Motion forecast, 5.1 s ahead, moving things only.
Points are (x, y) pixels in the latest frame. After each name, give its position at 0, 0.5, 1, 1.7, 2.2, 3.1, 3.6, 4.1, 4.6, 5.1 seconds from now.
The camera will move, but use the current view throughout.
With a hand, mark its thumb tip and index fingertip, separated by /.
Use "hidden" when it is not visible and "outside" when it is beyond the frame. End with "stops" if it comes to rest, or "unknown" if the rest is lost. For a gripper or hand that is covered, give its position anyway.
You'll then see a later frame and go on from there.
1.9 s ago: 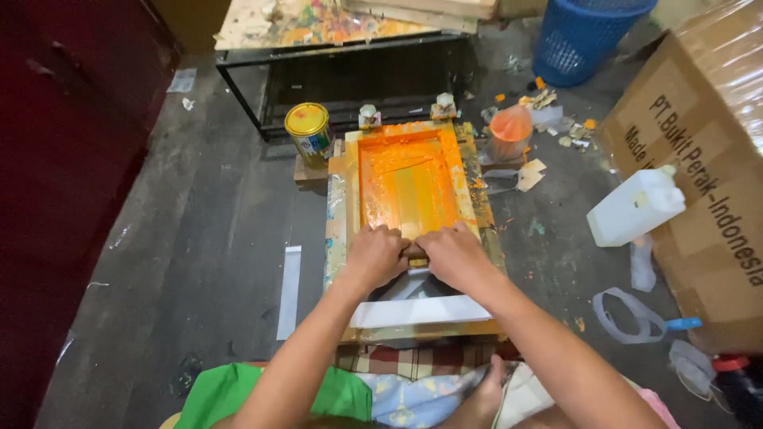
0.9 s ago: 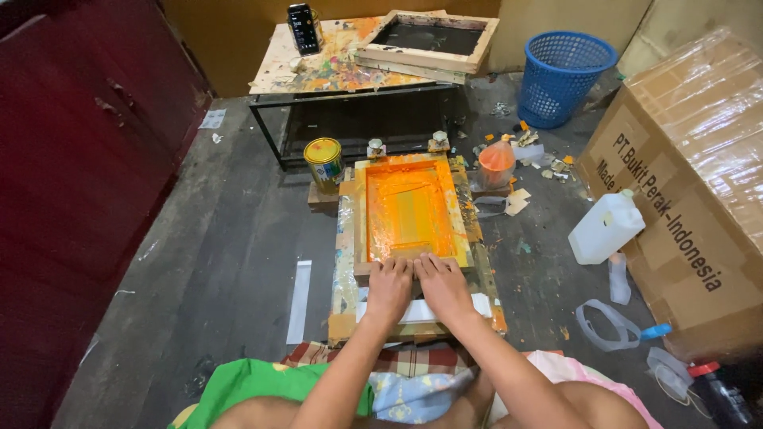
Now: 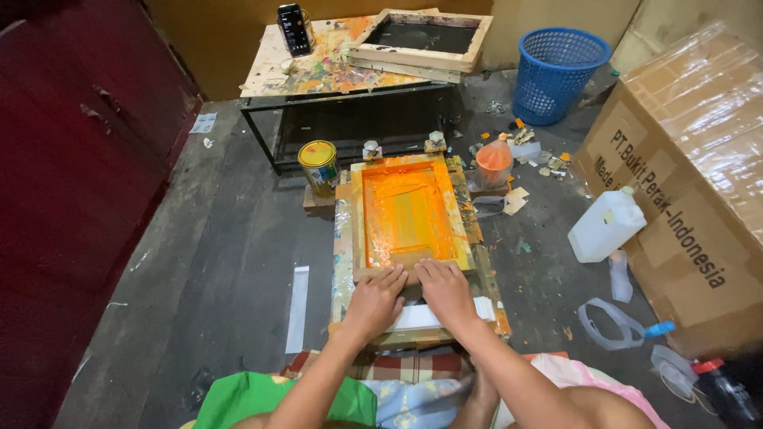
wooden squeegee: (411, 261) (403, 262) (443, 225) (453, 237) stops
translucent white fabric strip: (412, 287) (412, 287) (412, 287) (412, 287) (412, 287) (409, 289) (409, 321) (335, 296) (292, 291) (300, 297)
left hand: (399, 299)/(406, 272) (377, 279)/(376, 259) (367, 282)/(368, 260) (369, 284)/(368, 269) (366, 277)/(365, 263) (366, 279)/(365, 265) (365, 286)/(364, 266) (297, 256)/(350, 276) (288, 313)/(288, 317) (292, 325)/(284, 314)
right hand: (423, 282)/(416, 266) (419, 272)/(413, 255) (445, 236)/(453, 228) (455, 242)/(468, 244) (425, 282)/(420, 286) (414, 296)/(419, 307) (430, 338)/(431, 337) (339, 278)/(350, 275) (290, 254)/(291, 253) (306, 263)/(305, 268)

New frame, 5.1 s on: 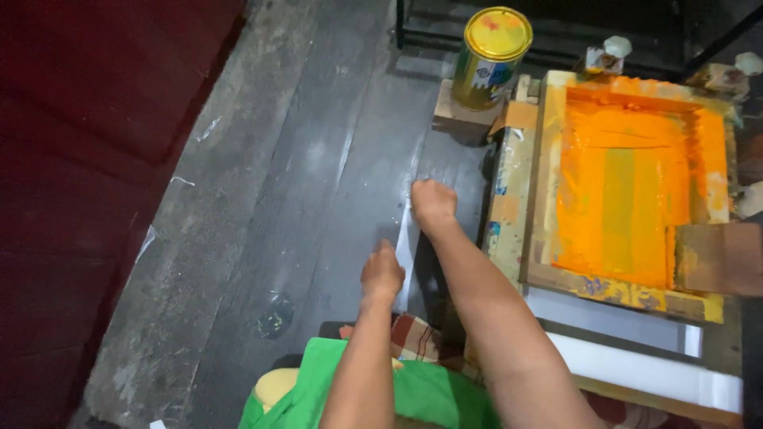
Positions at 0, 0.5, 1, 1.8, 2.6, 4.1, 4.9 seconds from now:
translucent white fabric strip: (405, 232) (414, 222) (433, 272) stops
translucent white fabric strip: (614, 322) (614, 322) (628, 338) (620, 335) (682, 393) outside outside
left hand: (396, 270)/(385, 251) (425, 254)/(413, 238) (532, 308)/(539, 310) (551, 307)/(552, 306) (682, 385)/(668, 388) (621, 345)/(636, 331) (601, 294)/(604, 274)
right hand: (427, 195)/(421, 200) (428, 199)/(426, 191) (734, 398)/(726, 376) (680, 373)/(677, 356) (693, 412)/(712, 383) outside outside

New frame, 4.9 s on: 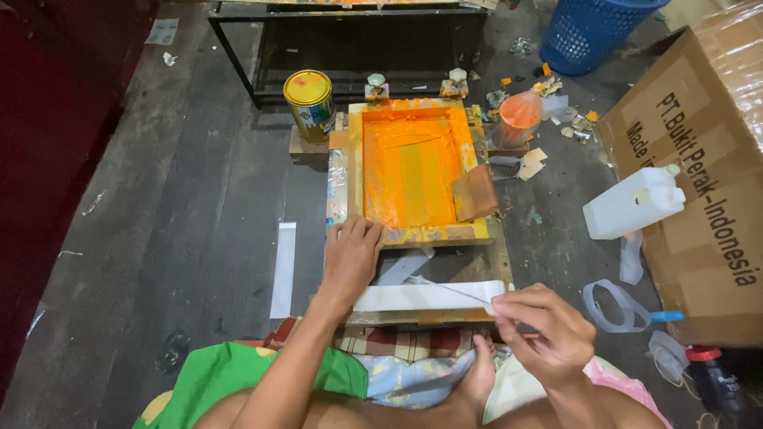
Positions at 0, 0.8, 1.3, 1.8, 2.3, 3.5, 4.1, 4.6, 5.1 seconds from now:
translucent white fabric strip: (455, 291) (415, 268) (416, 267) (417, 262) (417, 258) stops
left hand: (380, 240)/(380, 226) (380, 246)/(380, 229) (381, 250)/(381, 232) (381, 252)/(380, 233) (380, 253)/(380, 235) (383, 318)/(385, 272) (372, 315)/(370, 291) (389, 305)/(377, 273) (382, 248)/(378, 234)
right hand: (494, 316)/(501, 307) (422, 285)/(422, 282) (431, 293)/(423, 284) (429, 292)/(419, 269) (430, 287)/(420, 261) (464, 320)/(461, 277) (471, 314)/(469, 286) (473, 266)/(482, 241) (469, 202)/(497, 177)

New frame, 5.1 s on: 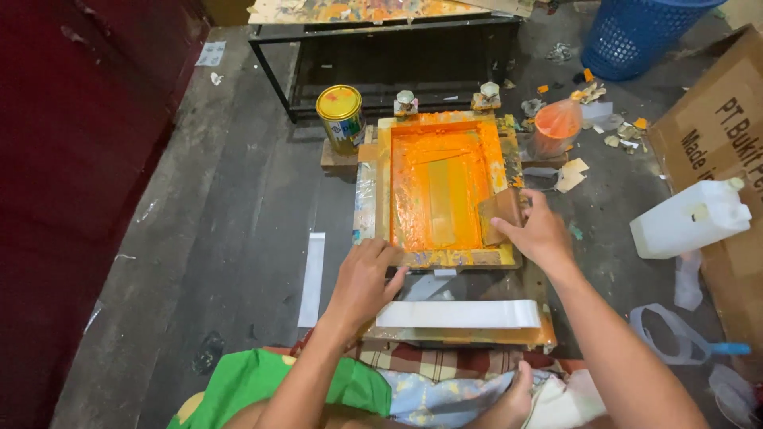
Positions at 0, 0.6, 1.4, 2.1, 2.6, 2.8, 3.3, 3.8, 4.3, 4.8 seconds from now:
wooden squeegee: (501, 216) (442, 193) (436, 169) (441, 233) (443, 246) stops
left hand: (404, 269)/(401, 254) (428, 205)/(435, 165) (429, 167)/(427, 168) (427, 245)/(429, 236) (429, 255)/(433, 251) (435, 257)/(436, 252) (438, 259)/(439, 249) (437, 258)/(441, 242) (439, 258)/(440, 243) (431, 242)/(434, 238)
right hand: (496, 222)/(526, 196) (464, 203)/(451, 187) (443, 166)/(438, 163) (461, 242)/(453, 239) (462, 266)/(451, 257) (461, 263)/(448, 251) (460, 262)/(444, 245) (460, 262)/(443, 244) (459, 256)/(444, 243) (457, 243)/(447, 239)

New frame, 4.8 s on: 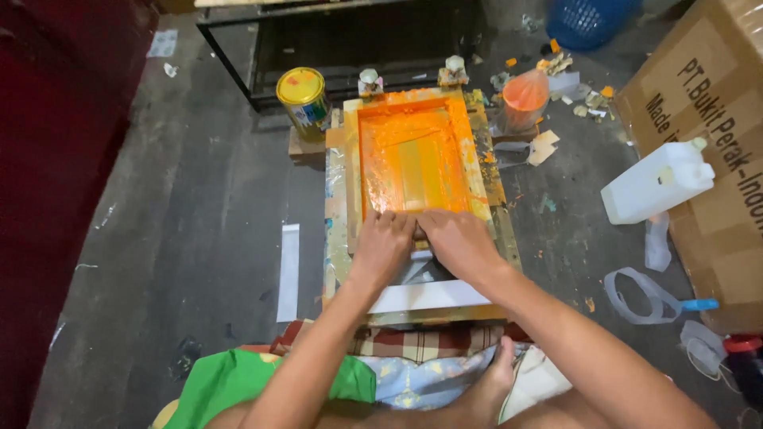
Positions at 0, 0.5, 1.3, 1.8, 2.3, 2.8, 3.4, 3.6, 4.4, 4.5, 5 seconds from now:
wooden squeegee: (417, 226) (407, 159) (410, 194) (423, 231) (421, 234) (421, 231) (423, 227) (422, 226) (417, 227) (419, 228) (421, 236)
left hand: (407, 228)/(409, 224) (397, 159)/(399, 155) (401, 197)/(401, 199) (407, 232)/(408, 234) (410, 242)/(414, 240) (417, 251)/(418, 234) (420, 254)/(419, 230) (420, 254)/(419, 229) (414, 253)/(416, 233) stops
right hand: (432, 228)/(422, 224) (415, 162)/(407, 151) (426, 196)/(418, 198) (444, 242)/(431, 230) (439, 245)/(423, 239) (442, 254)/(422, 232) (445, 256)/(424, 231) (445, 256)/(424, 232) (440, 249)/(420, 233) stops

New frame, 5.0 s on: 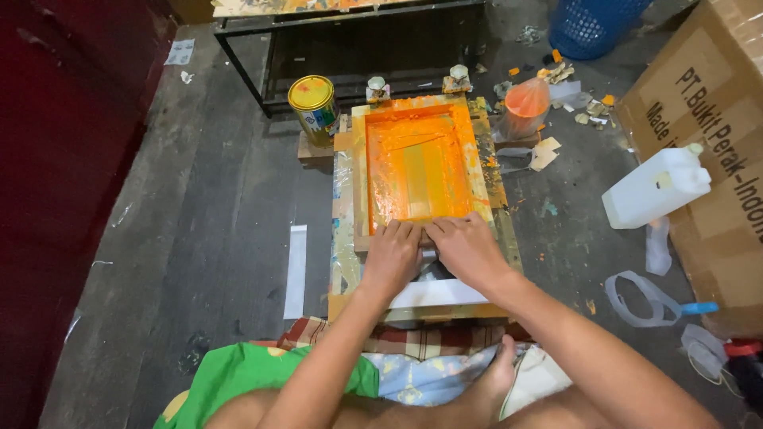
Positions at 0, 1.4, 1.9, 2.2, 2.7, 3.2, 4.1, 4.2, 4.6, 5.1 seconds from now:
wooden squeegee: (424, 232) (414, 180) (422, 228) (424, 238) (424, 229) stops
left hand: (417, 244)/(416, 232) (404, 181)/(405, 181) (412, 232)/(409, 230) (411, 240)/(411, 239) (419, 246)/(420, 240) (418, 246)/(420, 230) (420, 253)/(421, 230) (419, 252)/(422, 230) (415, 243)/(421, 215) (415, 234)/(420, 225)
right hand: (444, 241)/(429, 228) (430, 179)/(417, 175) (445, 231)/(430, 222) (449, 241)/(431, 234) (439, 248)/(425, 232) (439, 248)/(424, 230) (441, 249)/(424, 231) (440, 250)/(424, 232) (440, 246)/(424, 231) (435, 235)/(421, 225)

